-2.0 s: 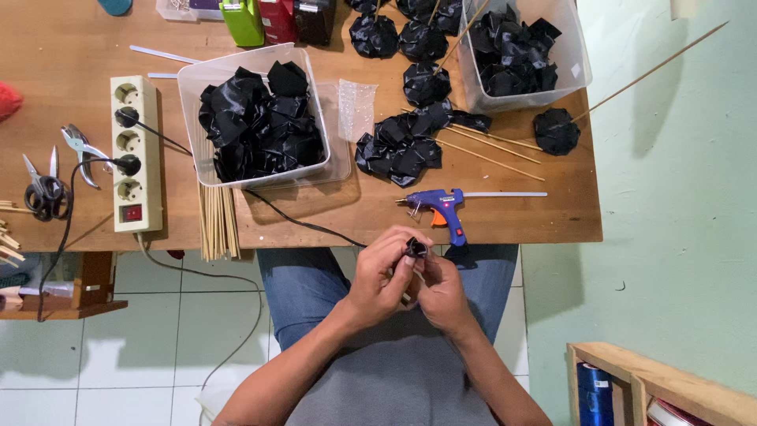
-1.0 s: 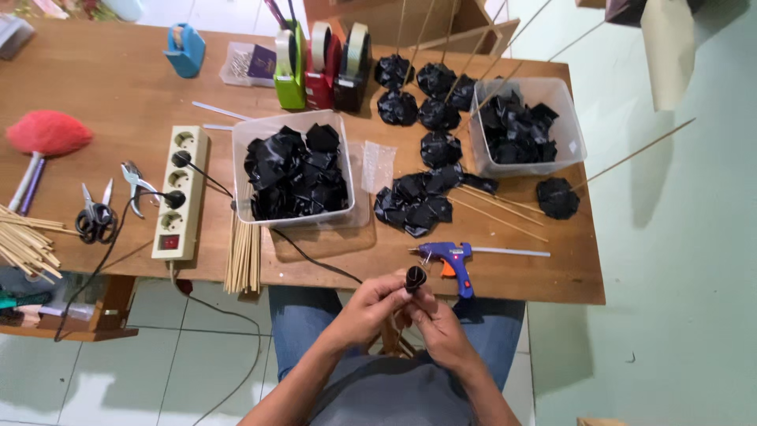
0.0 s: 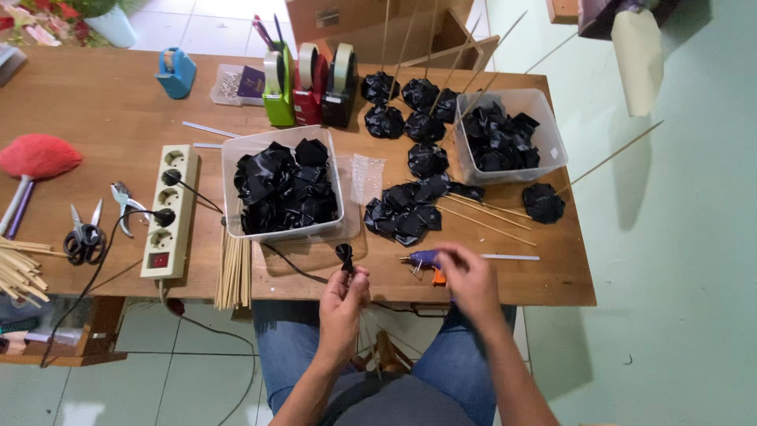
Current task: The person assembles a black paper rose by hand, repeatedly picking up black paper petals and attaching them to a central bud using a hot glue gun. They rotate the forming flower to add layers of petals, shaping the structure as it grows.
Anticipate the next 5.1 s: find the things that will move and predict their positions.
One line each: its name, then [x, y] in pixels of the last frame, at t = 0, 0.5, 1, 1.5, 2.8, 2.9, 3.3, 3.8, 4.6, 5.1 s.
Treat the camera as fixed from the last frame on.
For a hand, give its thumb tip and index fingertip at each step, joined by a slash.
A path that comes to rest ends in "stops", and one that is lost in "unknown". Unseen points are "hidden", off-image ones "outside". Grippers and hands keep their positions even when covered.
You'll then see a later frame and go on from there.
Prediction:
black rose bud on a wooden skewer: [344, 254] [364, 256] [368, 258] [367, 260] [354, 259] [345, 254] [334, 251] [343, 246] [356, 259] [351, 261]
blue hot glue gun: [428, 259] [428, 259] [428, 259] [428, 259] [442, 264] [440, 263] [447, 271] [460, 305] [440, 312] [451, 312]
black petal: hidden hidden [448, 205] [438, 242] [395, 283] [389, 281] [384, 282] [393, 279] stops
left hand: [361, 276]/[364, 273] [400, 303]/[387, 307] [403, 305]/[387, 314] [402, 306]/[386, 313] [381, 280]/[384, 280] [373, 278]/[375, 283] [372, 274]/[375, 277] [380, 271]/[382, 273] [384, 279]/[388, 272] [382, 278]/[385, 274]
right hand: [442, 259]/[435, 249] [428, 213]/[437, 204] [453, 209]/[457, 210] [438, 252]/[446, 261] [449, 279]/[451, 279] [443, 288]/[457, 282] [452, 299]/[453, 282] [452, 307]/[447, 313] [426, 314]/[438, 323] [439, 313]/[450, 326]

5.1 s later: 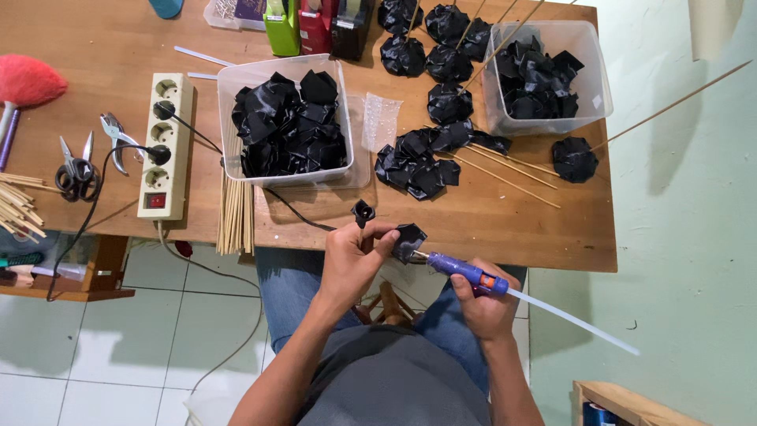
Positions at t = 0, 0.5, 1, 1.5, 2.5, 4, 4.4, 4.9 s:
black rose bud on a wooden skewer: [362, 213] [372, 218] [386, 232] [421, 249] [467, 255] [419, 263] stops
blue hot glue gun: [467, 273] [476, 267] [474, 243] [451, 229] stops
black petal: [408, 241] [410, 248] [418, 263] [439, 293] [422, 255] [428, 256] stops
left hand: [395, 233]/[399, 229] [398, 240]/[404, 234] [406, 253]/[410, 249] [432, 282]/[437, 278] [411, 246]/[409, 249] [399, 267]/[419, 238] [408, 277]/[423, 239] [427, 281]/[418, 240]
right hand: [454, 273]/[464, 288] [464, 263]/[474, 288] [473, 242]/[462, 261] [459, 252]/[454, 240] [471, 277]/[476, 272] [437, 275]/[439, 277] [436, 277]/[439, 281] [432, 279]/[434, 279]

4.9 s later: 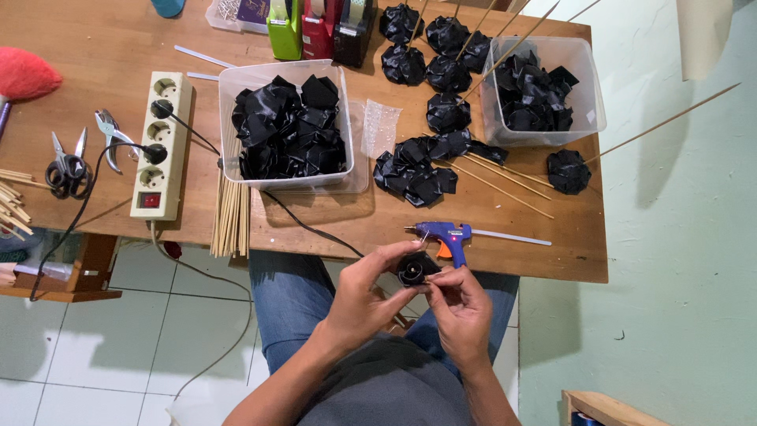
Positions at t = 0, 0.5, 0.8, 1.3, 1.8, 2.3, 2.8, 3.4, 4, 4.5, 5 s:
black rose bud on a wooden skewer: [412, 270] [404, 264] [403, 263] [403, 260] [407, 258] [403, 261] [399, 267] [402, 285] [411, 292] stops
left hand: [425, 288]/[417, 246] [418, 276]/[415, 241] [416, 275]/[413, 243] [416, 275]/[418, 238] [430, 277]/[429, 246] [422, 271]/[428, 252] [422, 279]/[426, 289] [421, 306]/[437, 298] [419, 314]/[441, 304] [423, 305]/[425, 328] [417, 306]/[442, 301]
right hand: [429, 285]/[431, 286] [425, 286]/[427, 286] [425, 285]/[425, 287] [423, 284]/[426, 284] [422, 280]/[430, 284] [420, 285]/[426, 289] [417, 291]/[424, 295] [422, 298]/[425, 301] [418, 301]/[419, 291] [416, 305]/[414, 309] [408, 301]/[409, 304]

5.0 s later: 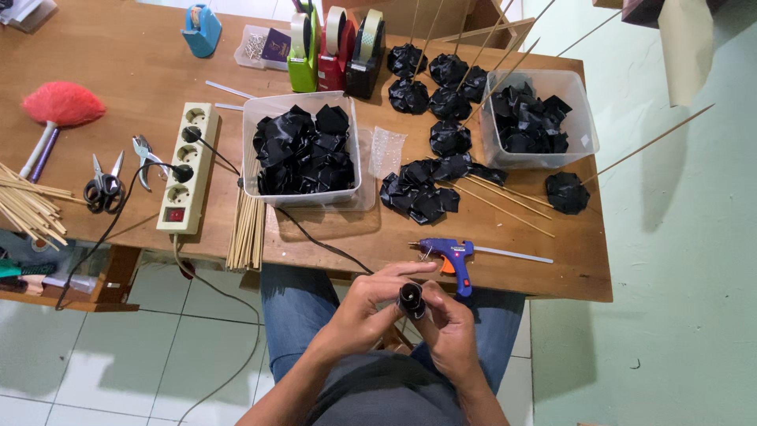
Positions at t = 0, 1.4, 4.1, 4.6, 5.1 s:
black rose bud on a wooden skewer: [410, 297] [411, 297] hidden hidden [608, 405]
left hand: [414, 301]/[439, 300] [423, 305]/[445, 300] [335, 210]/[337, 212] [325, 214]/[328, 207] [307, 210]/[312, 228]

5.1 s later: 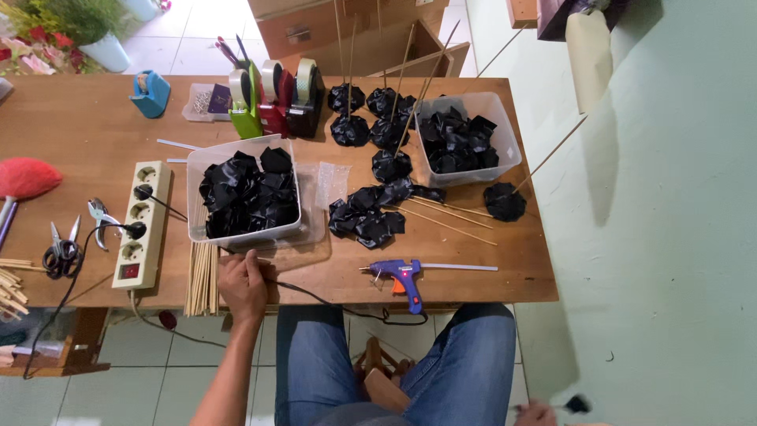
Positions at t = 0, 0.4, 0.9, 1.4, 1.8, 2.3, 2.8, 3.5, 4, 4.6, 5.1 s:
black rose bud on a wooden skewer: [577, 405] [494, 307] [318, 287] [327, 277] [328, 262] [299, 260] [301, 257] [318, 262] [310, 258] [321, 264] [341, 274]
blue hot glue gun: [401, 273] [401, 273] [401, 273] [401, 273] [401, 273] [403, 272] [424, 276] [403, 313] [412, 310] [423, 299] [439, 263]
black petal: hidden [393, 224] [393, 224] [398, 226] [362, 284] [344, 274] [349, 278] [364, 284] [357, 281] [362, 289] [370, 313]
left hand: [253, 252]/[263, 268] [379, 306]/[398, 303] [329, 299]/[337, 320] [357, 287]/[350, 309] [361, 282]/[362, 279] [330, 272]/[332, 268] [339, 274]/[339, 270] [356, 280]/[356, 277] [347, 275]/[347, 274] [356, 283]/[357, 282] [366, 305]/[370, 303]
right hand: [545, 405]/[530, 404] [460, 335]/[447, 330] [405, 227]/[406, 221] [401, 241]/[405, 232] [370, 297]/[363, 296] [413, 297]/[420, 277] [412, 300]/[406, 287] [383, 314]/[396, 323] [394, 313]/[407, 327] [408, 296]/[418, 315] [428, 276]/[427, 278]

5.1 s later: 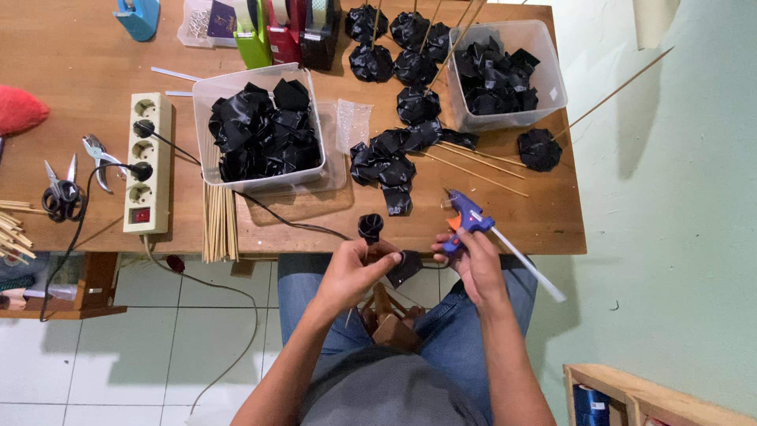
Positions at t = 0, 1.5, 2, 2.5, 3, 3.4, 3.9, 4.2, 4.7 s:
black rose bud on a wooden skewer: [370, 226] [590, 277] [461, 281] [422, 280] [420, 285] [423, 279] [418, 274] [412, 271] [409, 276]
black petal: [405, 267] [406, 273] [424, 261] [432, 265] [430, 268] [433, 264] [433, 263] [428, 267] hidden
left hand: [397, 258]/[401, 256] [399, 264]/[404, 260] [408, 252]/[404, 258] [414, 262]/[405, 271] [411, 266]/[407, 272] [410, 273]/[424, 238] [434, 286]/[421, 237] [425, 279]/[420, 237] [432, 290]/[436, 253]
right hand: [458, 228]/[455, 231] [553, 281]/[559, 269] [464, 289]/[467, 292] [444, 284]/[446, 284] [443, 284]/[443, 286] [445, 283]/[448, 287] [438, 281]/[441, 281] [433, 283]/[435, 283] [429, 287]/[433, 285]

